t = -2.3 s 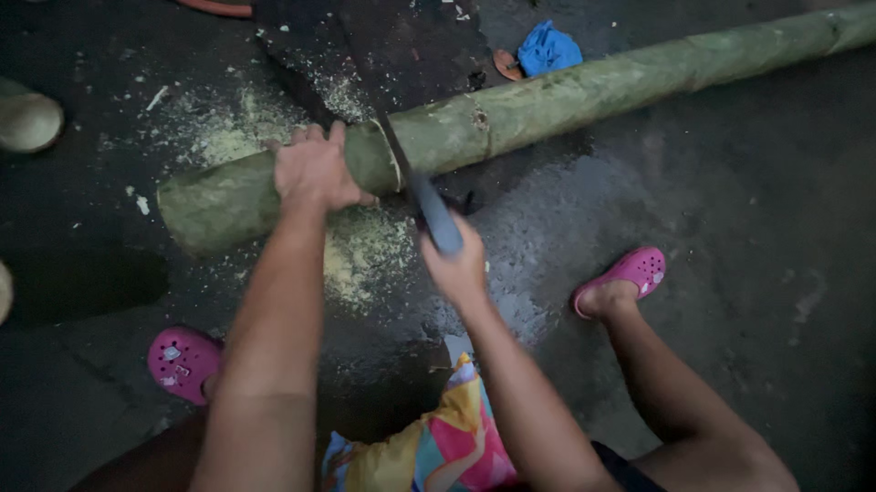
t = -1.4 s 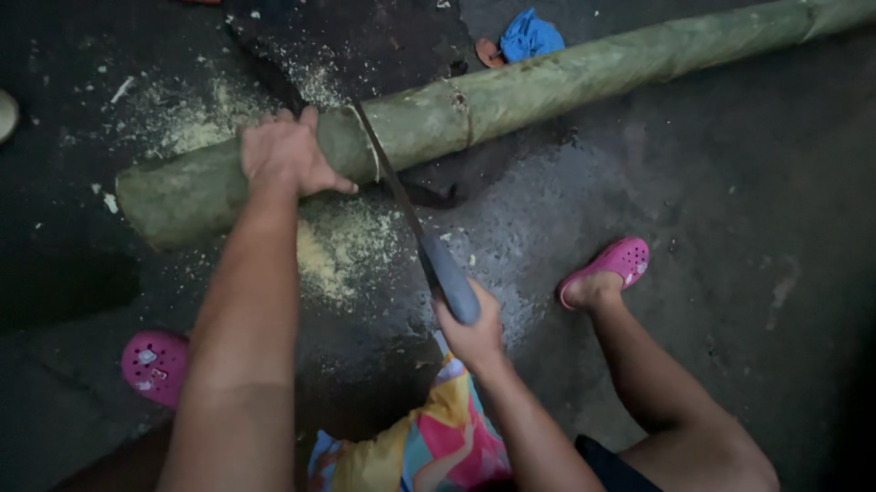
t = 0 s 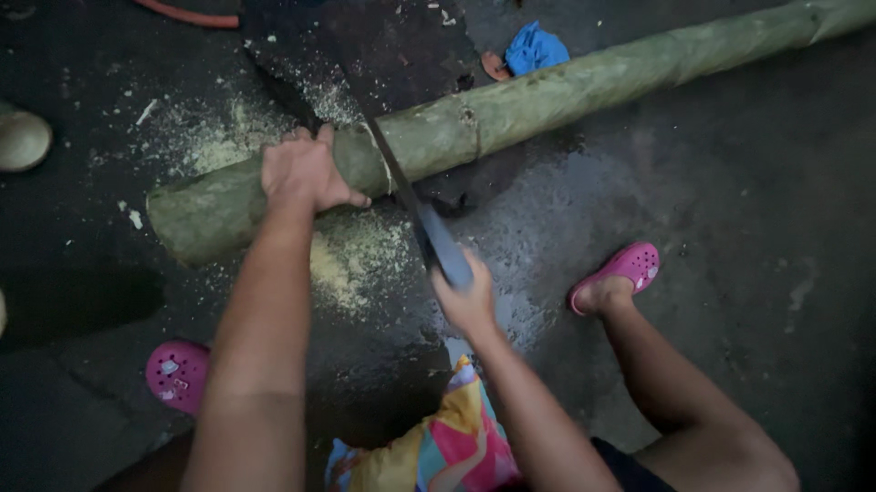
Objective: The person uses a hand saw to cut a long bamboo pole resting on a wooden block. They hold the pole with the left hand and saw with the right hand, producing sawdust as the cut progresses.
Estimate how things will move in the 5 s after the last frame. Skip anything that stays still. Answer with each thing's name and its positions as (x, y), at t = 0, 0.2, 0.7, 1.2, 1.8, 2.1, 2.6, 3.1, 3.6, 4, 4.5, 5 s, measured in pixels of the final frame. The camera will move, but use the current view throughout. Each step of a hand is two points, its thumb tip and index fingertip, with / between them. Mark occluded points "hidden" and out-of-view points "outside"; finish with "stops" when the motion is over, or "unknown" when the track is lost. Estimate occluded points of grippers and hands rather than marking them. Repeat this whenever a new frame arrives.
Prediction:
hand saw with gray handle: (405, 189) (426, 231) (395, 153) (384, 115) (410, 182) (382, 128) (395, 149) (389, 127) (402, 181) (401, 182) (402, 154) (419, 156)
long green bamboo pole: (517, 109) (517, 111) (520, 108) (520, 110) (522, 105) (519, 112) (519, 111) (523, 111) (532, 134) (532, 127) (530, 114) (526, 107)
left hand: (368, 209)/(323, 130) (369, 208)/(324, 133) (369, 210)/(326, 131) (371, 205)/(327, 126) (375, 205)/(328, 130) (371, 207)/(328, 129) (373, 207)/(326, 131) (316, 154)/(264, 165) (202, 207)/(147, 240) (197, 208)/(197, 226) (196, 162)/(149, 183) (352, 210)/(324, 127)
right hand: (434, 266)/(440, 254) (455, 310)/(456, 299) (420, 222)/(424, 216) (407, 180)/(413, 177) (437, 254)/(444, 243) (402, 197)/(407, 184) (419, 218)/(426, 216) (414, 188)/(418, 187) (425, 255)/(430, 246) (423, 267)/(430, 249) (430, 228)/(432, 215) (443, 229)/(447, 224)

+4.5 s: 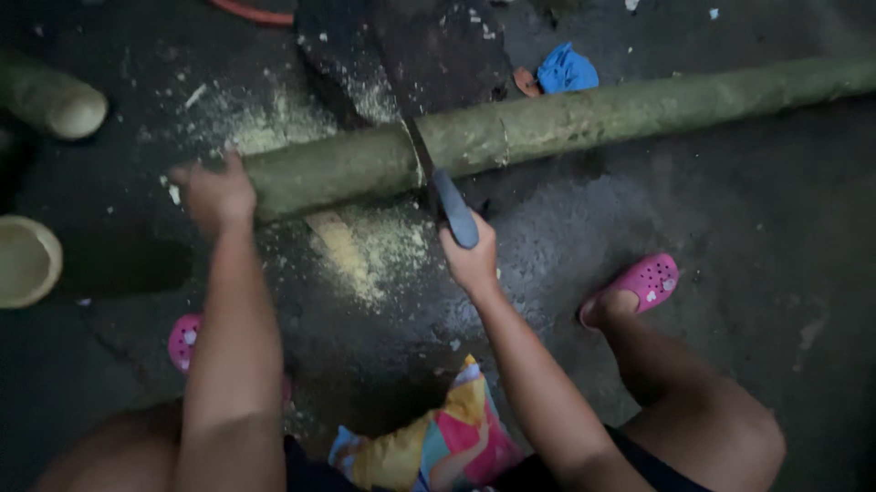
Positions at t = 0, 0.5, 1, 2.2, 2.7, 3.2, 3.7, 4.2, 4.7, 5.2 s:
hand saw with gray handle: (424, 154) (441, 158) (439, 201) (418, 132) (426, 150) (442, 198) (409, 95) (430, 166) (430, 179) (410, 105)
long green bamboo pole: (550, 126) (547, 118) (549, 111) (549, 110) (552, 106) (552, 100) (551, 101) stops
left hand: (232, 149)/(188, 166) (372, 206)/(353, 125) (381, 197)/(353, 122) (382, 196)/(348, 117) (377, 186)/(346, 122) (379, 187)/(350, 121) (381, 187)/(348, 124) (384, 190)/(355, 113) stops
right hand: (446, 227)/(448, 216) (458, 229)/(462, 224) (456, 283)/(460, 275) (436, 206)/(441, 200) (443, 229)/(450, 221) (461, 277)/(467, 271) (425, 162)/(431, 154) (448, 244)/(457, 236) (451, 263)/(456, 251) (427, 169)/(432, 163)

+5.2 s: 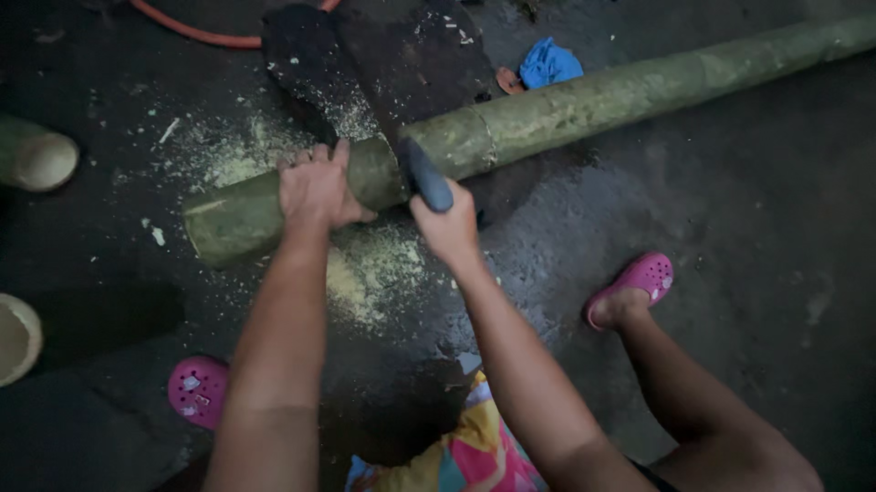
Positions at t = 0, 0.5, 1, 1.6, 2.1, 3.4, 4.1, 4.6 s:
hand saw with gray handle: (393, 131) (429, 219) (413, 181) (426, 220) (402, 139) (434, 232) (417, 169) (424, 175)
long green bamboo pole: (537, 120) (542, 128) (539, 124) (539, 128) (543, 131) (547, 140) (557, 151) (543, 140)
left hand: (373, 223)/(338, 139) (377, 225)/(340, 146) (371, 226)/(339, 149) (374, 228)/(336, 155) (378, 231)/(346, 149) (385, 234)/(350, 154) (386, 223)/(334, 169) (221, 209)/(209, 228)
right hand: (416, 195)/(421, 187) (453, 305)/(457, 294) (438, 263)/(444, 247) (450, 308)/(456, 299) (424, 202)/(428, 197) (455, 318)/(458, 315) (436, 234)/(439, 227) (450, 244)/(454, 246)

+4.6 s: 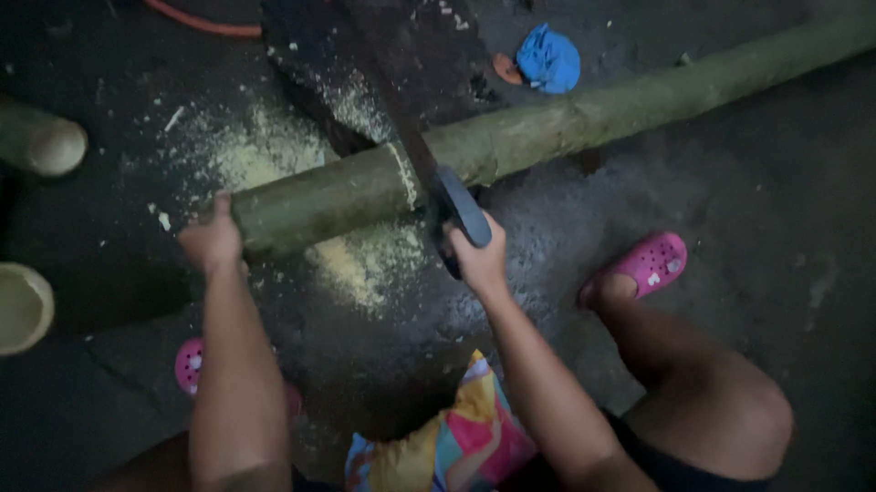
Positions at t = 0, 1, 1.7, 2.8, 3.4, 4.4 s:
hand saw with gray handle: (423, 161) (431, 161) (430, 213) (409, 140) (414, 164) (448, 182)
left hand: (226, 196)/(214, 216) (344, 196)/(293, 148) (376, 212)/(350, 134) (381, 213)/(351, 131) (384, 210)/(353, 131) (303, 211)/(230, 180)
right hand: (449, 229)/(453, 231) (446, 236)/(450, 233) (450, 290)/(458, 285) (420, 209)/(429, 207) (428, 235)/(438, 227) (474, 255)/(480, 257)

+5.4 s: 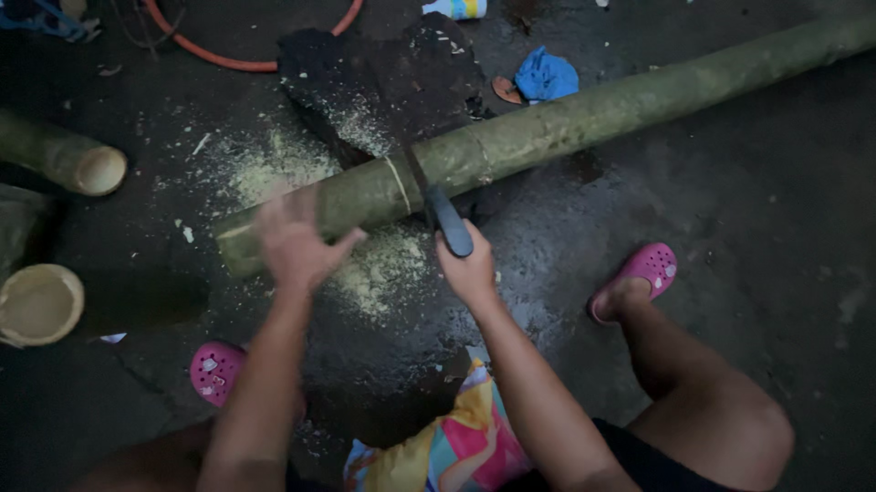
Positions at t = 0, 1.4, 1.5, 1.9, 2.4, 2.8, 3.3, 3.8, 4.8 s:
hand saw with gray handle: (419, 175) (422, 194) (406, 161) (414, 182) (382, 123) (424, 213) (395, 140) (421, 208) (388, 131)
long green bamboo pole: (534, 134) (520, 108) (521, 108) (519, 108) (515, 103) (517, 103) (516, 100) stops
left hand: (358, 239)/(306, 191) (382, 206)/(350, 136) (381, 206)/(349, 133) (384, 202)/(348, 134) (378, 200)/(339, 138) (382, 200)/(343, 133) (376, 199)/(353, 112) (379, 198)/(344, 124) (380, 194)/(342, 115)
right hand: (439, 232)/(446, 236) (447, 261)/(454, 249) (431, 223)/(437, 216) (439, 245)/(445, 241) (403, 181)/(408, 176) (450, 289)/(454, 280) (415, 202)/(424, 200) (448, 290)/(452, 281) (410, 190)/(418, 184)

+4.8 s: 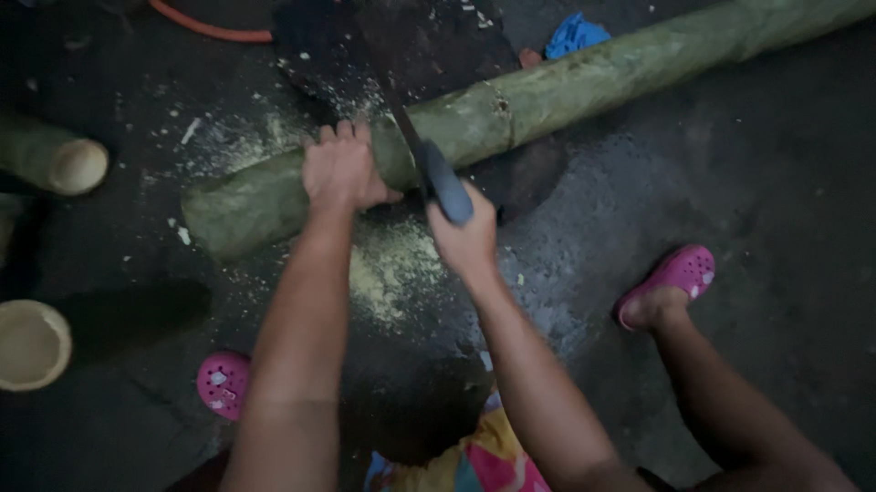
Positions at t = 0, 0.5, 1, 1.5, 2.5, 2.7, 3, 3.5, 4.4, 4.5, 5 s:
hand saw with gray handle: (409, 134) (447, 215) (425, 158) (406, 111) (402, 136) (445, 226) (406, 136) (453, 225) (442, 194) (416, 140) (478, 154)
left hand: (397, 201)/(353, 110) (396, 205)/(357, 116) (399, 203)/(358, 121) (399, 201)/(357, 120) (395, 205)/(351, 127) (399, 211)/(353, 138) (389, 200)/(357, 128) (406, 215)/(355, 141) (408, 212)/(359, 142) (409, 207)/(359, 138) (408, 205)/(368, 127)
right hand: (434, 202)/(442, 194) (473, 296)/(478, 290) (452, 239)/(458, 219) (432, 172)/(439, 162) (432, 210)/(436, 200) (473, 303)/(478, 286) (427, 202)/(435, 192) (482, 309)/(488, 299) (467, 266)/(473, 250) (439, 203)/(448, 190) (502, 227)/(500, 222)

